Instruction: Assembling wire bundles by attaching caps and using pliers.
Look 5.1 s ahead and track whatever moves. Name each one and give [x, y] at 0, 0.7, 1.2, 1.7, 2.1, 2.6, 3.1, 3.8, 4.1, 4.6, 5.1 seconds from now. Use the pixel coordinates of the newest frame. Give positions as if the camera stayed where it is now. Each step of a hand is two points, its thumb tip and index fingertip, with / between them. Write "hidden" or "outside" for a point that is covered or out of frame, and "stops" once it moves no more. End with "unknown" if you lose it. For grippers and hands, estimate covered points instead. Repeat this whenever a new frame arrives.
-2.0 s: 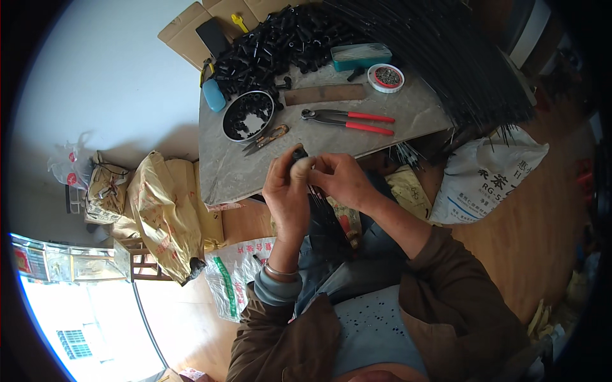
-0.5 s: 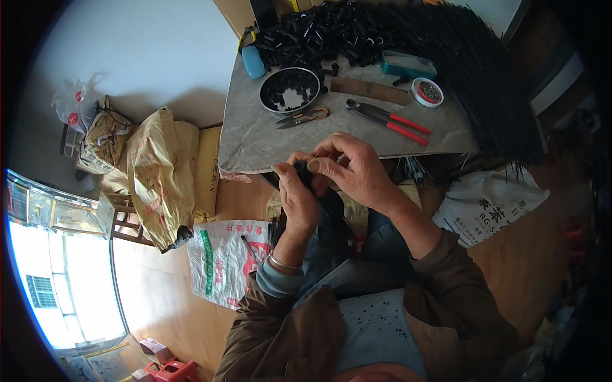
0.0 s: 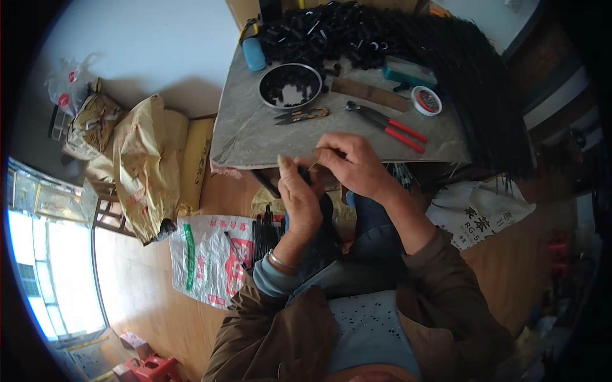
red-handled pincer pliers: [385, 124] [389, 118] [376, 161] [365, 213] [364, 210] [363, 216] [371, 213] [371, 213] [372, 218] [378, 187] [419, 90]
capped bundle of black ribs: [323, 218] [323, 216] [324, 221] [322, 226] [318, 228] [314, 235] [313, 238] [312, 238] [314, 240] [320, 223] [328, 217]
left hand: [276, 157]/[311, 175] [286, 156]/[324, 167] [295, 152]/[331, 168] [295, 155]/[328, 172] [289, 160]/[325, 179] [296, 160]/[328, 180] [302, 161]/[329, 182] [307, 163]/[333, 190] [311, 168]/[335, 198] [291, 166]/[321, 186] [298, 162]/[327, 185]
right hand: [319, 152]/[326, 155] [388, 125]/[396, 125] [387, 170]/[391, 154] [375, 231]/[370, 229] [377, 225]/[375, 225] [374, 228]/[372, 234] [379, 237]/[377, 233] [366, 223]/[364, 227] [364, 227]/[371, 241] [382, 186]/[385, 181] [421, 96]/[425, 95]

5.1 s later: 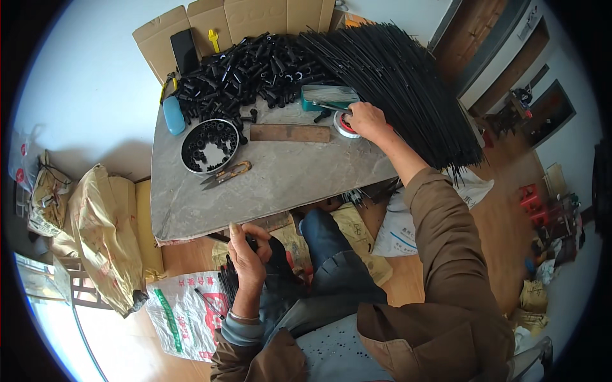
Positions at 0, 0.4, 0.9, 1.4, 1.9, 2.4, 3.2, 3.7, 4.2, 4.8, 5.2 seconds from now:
red-handled pincer pliers: [344, 111] [346, 112] [354, 106] [266, 204] [255, 212] [253, 218] [353, 111] [348, 109] [349, 112] [357, 102] [361, 100]
capped bundle of black ribs: [274, 270] [273, 274] [273, 279] [264, 279] [265, 278] [261, 285] [273, 274] [274, 272] [274, 274] stops
right hand: [347, 117]/[352, 114] [353, 121]/[358, 119] [343, 116]/[350, 125] [253, 218]/[261, 228] [239, 216]/[249, 220] [236, 231]/[242, 237] [354, 119]/[360, 119] [348, 116]/[353, 115] [351, 120]/[356, 119] [355, 110]/[363, 111] [358, 107]/[363, 111]

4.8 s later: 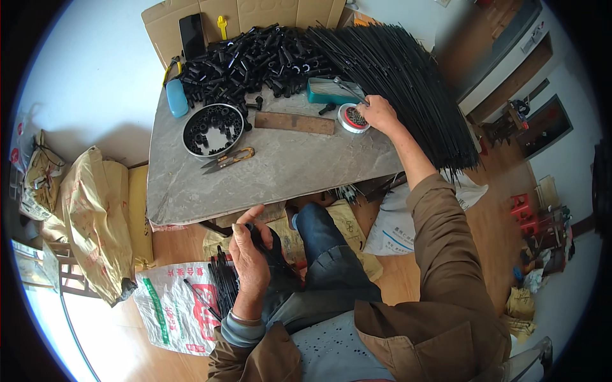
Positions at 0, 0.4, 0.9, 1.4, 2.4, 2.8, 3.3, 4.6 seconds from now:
red-handled pincer pliers: [361, 98] [365, 97] [301, 173] [266, 201] [261, 218] [260, 218] [264, 215] [322, 248]
capped bundle of black ribs: [274, 264] [275, 266] [272, 263] [267, 273] [255, 280] [253, 278] [251, 278] [260, 291]
left hand: [234, 223]/[259, 208] [237, 226]/[263, 210] [236, 224]/[253, 205] [228, 238]/[240, 214] [211, 239]/[232, 214] [212, 236]/[234, 213] [213, 236]/[234, 213] [223, 219]/[263, 234]
right hand: [359, 106]/[366, 108] [362, 104]/[367, 108] [286, 175]/[291, 189] [241, 208]/[244, 219] [233, 230]/[238, 236] [231, 232]/[236, 237] [236, 229]/[240, 233] [310, 267]/[298, 259]

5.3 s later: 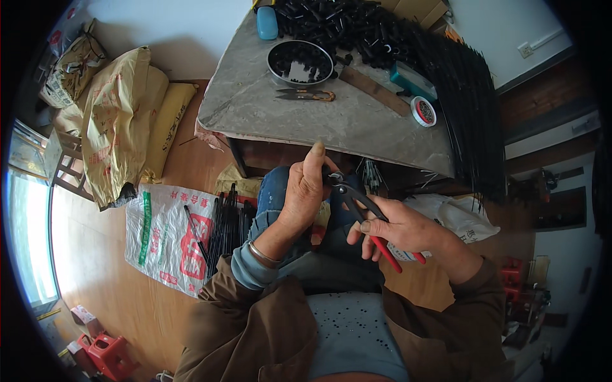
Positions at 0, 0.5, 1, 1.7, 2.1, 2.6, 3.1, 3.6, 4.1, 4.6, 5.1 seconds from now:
red-handled pincer pliers: [371, 218] [367, 212] [386, 219] [379, 124] [378, 122] [386, 127] stops
capped bundle of black ribs: [306, 234] [308, 236] [313, 241] [103, 170] [225, 231] [230, 229] hidden hidden hidden hidden hidden
bundle of thin black ribs: hidden hidden hidden hidden hidden hidden [477, 90] [494, 39] [440, 49] [469, 19] outside
single hinged black rib: hidden hidden hidden hidden hidden hidden hidden hidden hidden [447, 59] [473, 15]
left hand: [316, 142]/[336, 178] [314, 149]/[333, 180] [329, 152]/[342, 182] unknown
right hand: [361, 223]/[349, 209] [357, 218]/[352, 213] [372, 224]/[368, 222] [368, 130]/[379, 118] [371, 130]/[374, 112] [444, 97]/[458, 99] [472, 82]/[479, 89] [492, 43]/[494, 53] [434, 115]/[435, 109] [440, 67]/[430, 67] [497, 80]/[487, 84]

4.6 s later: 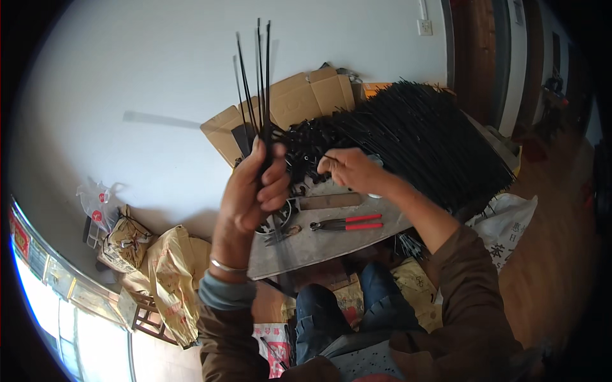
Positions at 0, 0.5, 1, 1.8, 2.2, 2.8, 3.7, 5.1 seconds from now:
bundle of thin black ribs: [267, 162] [216, 184] [241, 188] [267, 176] [265, 179] [281, 173] [283, 167] [316, 220]
single hinged black rib: [327, 158] [306, 114] [399, 102] hidden hidden hidden hidden hidden
left hand: [255, 141]/[278, 150] [209, 168]/[223, 177] [233, 160]/[245, 159] [272, 152]/[281, 158] [253, 153]/[266, 154] [275, 151]/[284, 150] [285, 152]/[298, 149] [328, 237]/[338, 236]
right hand: [323, 170]/[323, 173] [364, 132]/[364, 143] [432, 115]/[436, 116] [299, 223]/[303, 225] [305, 227]/[304, 233] [341, 200]/[336, 197] [413, 122]/[414, 119] [323, 179]/[307, 168]

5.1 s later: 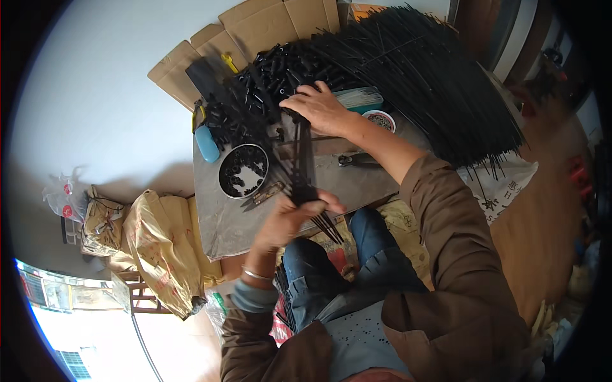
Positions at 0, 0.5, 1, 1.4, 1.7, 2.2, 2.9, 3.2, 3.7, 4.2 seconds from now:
bundle of thin black ribs: [301, 177] [315, 176] [318, 208] [314, 203] [305, 185] stops
left hand: [322, 204]/[334, 202] [338, 206]/[340, 189] [332, 216]/[333, 185] [336, 233]/[320, 176] [317, 206]/[313, 162] [310, 184]/[315, 177] [315, 183]/[318, 175] [311, 183]/[316, 172] [316, 184]/[320, 172] [317, 182]/[322, 169]
right hand: [303, 117]/[283, 105] [292, 140]/[278, 146] [302, 230]/[295, 232] [302, 225]/[293, 227] [300, 213]/[288, 204] [339, 96]/[339, 97] [340, 95]/[343, 92] [332, 218]/[328, 192] [329, 116]/[326, 118] [344, 96]/[346, 95]

